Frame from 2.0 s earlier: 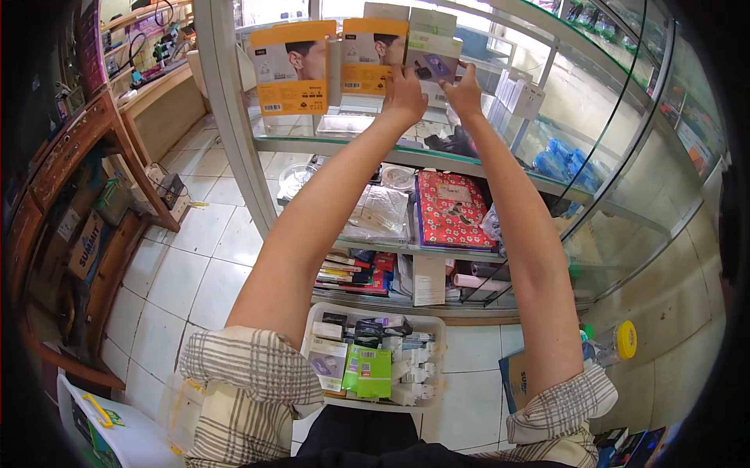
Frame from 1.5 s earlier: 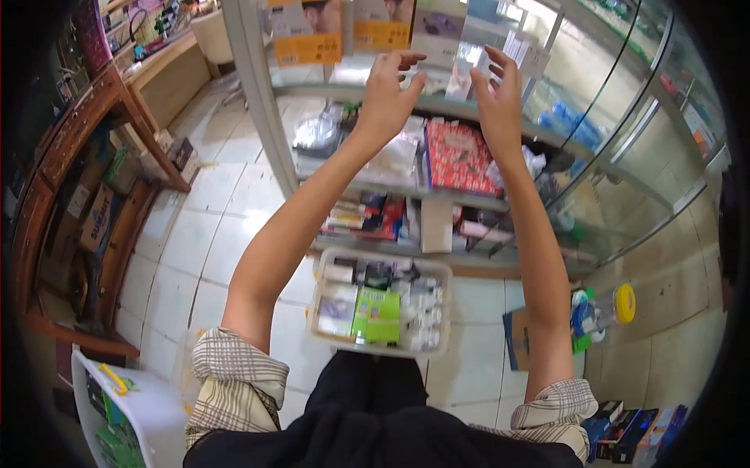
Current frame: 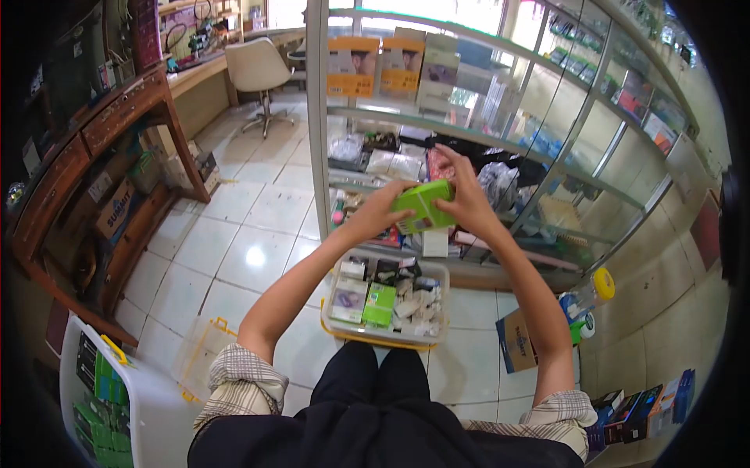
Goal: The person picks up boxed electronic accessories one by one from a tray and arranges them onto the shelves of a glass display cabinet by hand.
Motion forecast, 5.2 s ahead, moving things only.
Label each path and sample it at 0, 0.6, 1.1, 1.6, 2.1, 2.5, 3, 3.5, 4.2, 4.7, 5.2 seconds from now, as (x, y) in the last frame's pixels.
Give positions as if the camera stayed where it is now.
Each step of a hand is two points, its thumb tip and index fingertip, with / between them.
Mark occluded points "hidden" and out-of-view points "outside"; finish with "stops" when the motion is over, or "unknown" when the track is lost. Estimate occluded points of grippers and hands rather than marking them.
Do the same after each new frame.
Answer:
bright green accessory box: (423, 206) (416, 74) (400, 67) (395, 66) (394, 67) (394, 67) (394, 67) (394, 67) (394, 67) (394, 67) hidden
bright green accessory box: (380, 304) (380, 304) (380, 304) (380, 304) (380, 304) (381, 301) (382, 300) (407, 253) (422, 82) (403, 70) (399, 69)
left hand: (414, 218)/(416, 182) (403, 84)/(395, 69) (397, 97)/(391, 75) (400, 98)/(388, 76) (394, 126)/(396, 111) (371, 291)/(370, 281) (371, 306)/(368, 290) (392, 247)/(384, 214) (407, 91)/(400, 71) (384, 88)/(376, 69) (389, 96)/(383, 76)
right hand: (441, 198)/(440, 148) (420, 88)/(432, 79) (409, 81)/(417, 76) (402, 83)/(410, 74) (426, 122)/(431, 111) (391, 292)/(398, 283) (385, 313)/(395, 297) (426, 252)/(428, 209) (423, 98)/(437, 83) (406, 84)/(417, 74) (402, 83)/(418, 71)

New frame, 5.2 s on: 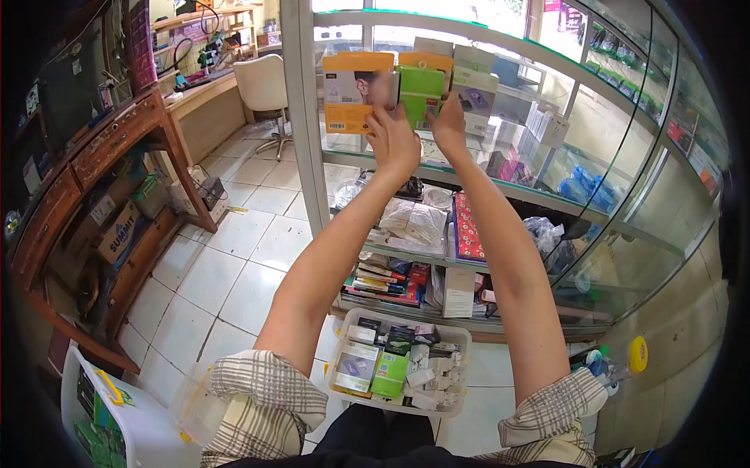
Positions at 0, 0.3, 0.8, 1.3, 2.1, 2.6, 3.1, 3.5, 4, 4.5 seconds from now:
white and green box with purple device picture: (356, 367) (356, 367) (356, 367) (360, 365) (357, 363) (362, 361) (478, 218) (482, 118) (467, 104) (467, 104)
left hand: (408, 134)/(399, 106) (410, 135)/(399, 106) (403, 172)/(397, 154) (354, 366)/(346, 350) (359, 376)/(351, 354) (356, 386)/(350, 360) (451, 230)/(441, 166) (468, 116)/(456, 99) (438, 116)/(447, 100) (438, 112)/(442, 104)
right hand: (425, 114)/(446, 99) (423, 120)/(445, 102) (448, 173)/(468, 151) (369, 372)/(376, 361) (368, 365)/(380, 360) (375, 358)/(392, 349) (518, 228)/(512, 197) (494, 138)/(501, 129) (476, 116)/(481, 121) (471, 123)/(487, 117)

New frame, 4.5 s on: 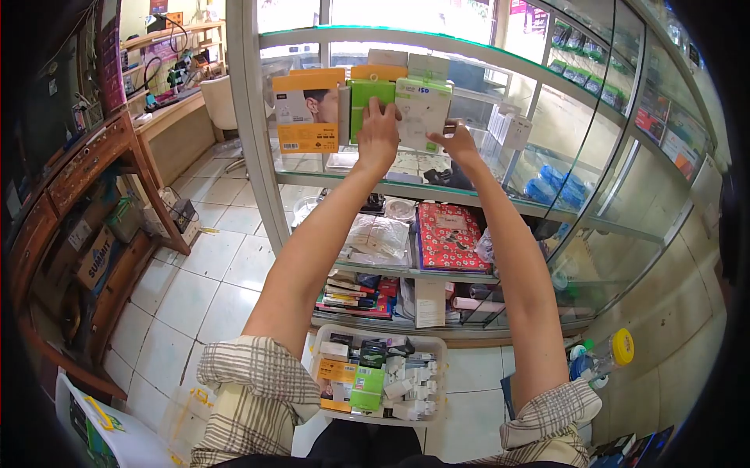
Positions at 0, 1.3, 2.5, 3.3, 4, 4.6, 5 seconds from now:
bright green accessory box: (367, 390) (367, 390) (367, 390) (368, 386) (364, 384) (381, 306) (377, 128)
left hand: (391, 124)/(394, 115) (395, 133)/(383, 104) (398, 149)/(390, 140) (356, 389)/(350, 378) (361, 386)/(356, 378) (362, 300)/(350, 259) (363, 150)/(348, 126)
right hand: (426, 132)/(444, 125) (422, 130)/(444, 115) (427, 158)/(455, 142) (370, 398)/(380, 383) (371, 391)/(386, 370) (420, 281)/(458, 205) (396, 145)/(413, 121)

